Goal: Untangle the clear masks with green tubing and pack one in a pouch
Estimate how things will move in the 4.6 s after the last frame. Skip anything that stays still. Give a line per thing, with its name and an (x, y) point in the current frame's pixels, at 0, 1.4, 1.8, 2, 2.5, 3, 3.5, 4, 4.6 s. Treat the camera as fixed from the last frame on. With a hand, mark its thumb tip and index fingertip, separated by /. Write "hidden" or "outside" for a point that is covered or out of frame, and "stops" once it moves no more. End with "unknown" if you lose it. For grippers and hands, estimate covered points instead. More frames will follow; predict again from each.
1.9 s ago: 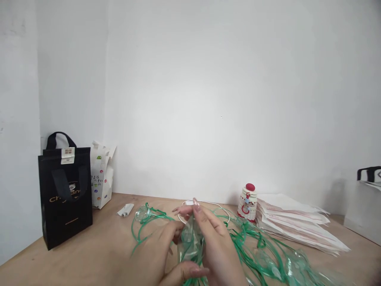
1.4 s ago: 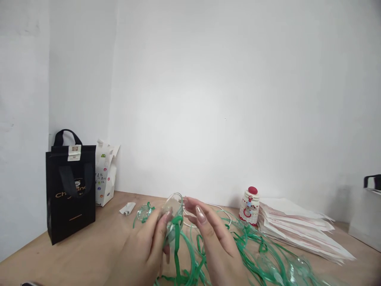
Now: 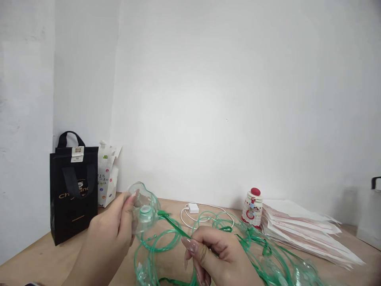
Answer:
clear mask with green strap and tubing: (145, 210) (185, 243) (173, 264) stops
clear mask with green strap and tubing: (147, 213) (147, 213) (147, 213) (147, 213) (147, 213) (147, 213) (149, 213) (150, 219) (172, 216)
right hand: (183, 236)/(190, 261) (188, 210)/(181, 225) (201, 210)/(201, 220) (211, 207)/(210, 212) (222, 228)/(224, 228) (223, 211)/(225, 210) (221, 213)/(220, 208) (214, 205)/(211, 200) (183, 215)/(177, 209)

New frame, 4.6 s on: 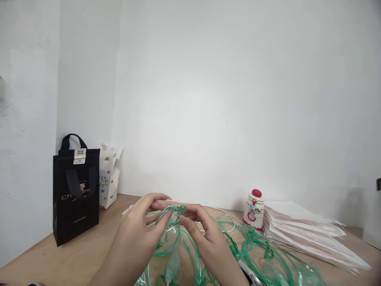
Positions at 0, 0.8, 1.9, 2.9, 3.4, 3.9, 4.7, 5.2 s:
clear mask with green strap and tubing: (170, 217) (168, 214) (181, 229) (176, 224) (169, 214) (175, 223) (207, 201) (220, 198)
left hand: (171, 209)/(169, 201) (166, 205)/(168, 202) (170, 218)/(184, 220) (166, 214)/(182, 214) (157, 210)/(169, 209) (174, 212)/(174, 203) (179, 220)/(173, 242) (175, 223)/(164, 244)
right hand: (182, 216)/(176, 210) (197, 208)/(195, 212) (215, 197)/(211, 203) (188, 212)/(195, 231) (199, 205)/(202, 220) (183, 215)/(185, 233) (209, 194)/(211, 217) (219, 191)/(221, 210)

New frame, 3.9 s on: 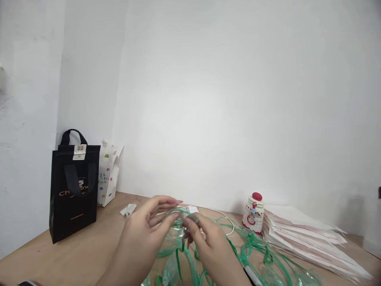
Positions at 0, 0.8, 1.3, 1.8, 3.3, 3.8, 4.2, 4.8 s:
clear mask with green strap and tubing: (177, 225) (210, 203) (223, 200) (197, 216) (190, 223) (186, 228) (184, 227) (194, 227)
left hand: (175, 213)/(176, 204) (180, 222)/(173, 245) (175, 225)/(164, 247) (187, 232)/(179, 253) (188, 220)/(189, 214) (187, 219)/(181, 228) (169, 211)/(170, 232) (164, 193)/(168, 217)
right hand: (185, 217)/(186, 236) (211, 196)/(212, 220) (221, 193)/(223, 213) (198, 202)/(202, 228) (190, 212)/(194, 241) (183, 216)/(193, 253) (179, 219)/(187, 255) (186, 222)/(200, 256)

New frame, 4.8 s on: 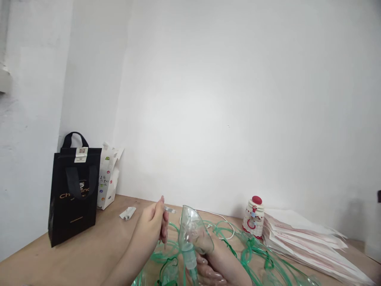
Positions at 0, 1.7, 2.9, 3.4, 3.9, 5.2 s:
clear mask with green strap and tubing: (193, 230) hidden (206, 267) stops
coiled green tubing with clear mask: (267, 261) (267, 261) (269, 275) (267, 277) outside (269, 270)
left hand: (165, 196)/(168, 220) outside unknown

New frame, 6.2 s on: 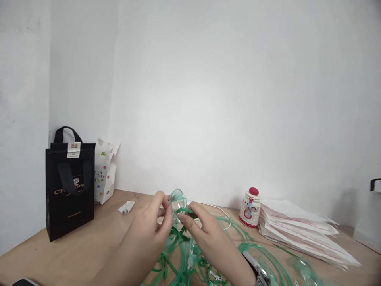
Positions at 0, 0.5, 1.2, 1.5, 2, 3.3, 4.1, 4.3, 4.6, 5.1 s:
clear mask with green strap and tubing: (177, 208) (176, 212) (177, 208) (180, 212) (178, 209) (156, 201) (189, 209) (192, 209) (195, 211) (204, 204)
left hand: (173, 204)/(170, 212) (175, 199)/(167, 210) (168, 200)/(162, 212) (173, 204)/(168, 212) (170, 201)/(171, 193) (149, 194)/(152, 196) (194, 212)/(190, 239) (200, 217)/(196, 243) (200, 221)/(192, 251) (203, 221)/(198, 235)
right hand: (181, 211)/(180, 220) (184, 211)/(196, 234) (204, 195)/(205, 222) (191, 205)/(192, 224) (177, 216)/(186, 225) (208, 205)/(207, 214) (195, 200)/(183, 202) (194, 201)/(187, 210) (199, 197)/(196, 214) (209, 191)/(206, 207)

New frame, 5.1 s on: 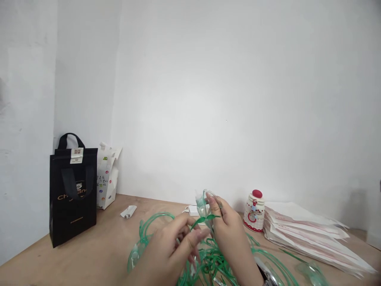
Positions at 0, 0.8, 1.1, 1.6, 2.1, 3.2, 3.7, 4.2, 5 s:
clear mask with green strap and tubing: (205, 207) (229, 200) (214, 211) (208, 220) (208, 220) (209, 224) (208, 221) (211, 223) (205, 222)
left hand: (202, 225)/(199, 240) (178, 212)/(172, 239) (182, 213)/(179, 226) (203, 231)/(201, 244) (195, 232)/(202, 238) (192, 237)/(203, 237) (190, 225)/(200, 245) (194, 234)/(205, 242) (195, 225)/(201, 245)
right hand: (209, 195)/(207, 210) (232, 188)/(229, 204) (212, 190)/(199, 208) (212, 202)/(201, 204) (208, 200)/(208, 217) (204, 204)/(203, 221) (207, 204)/(201, 216) (208, 204)/(205, 225) (198, 214)/(200, 229)

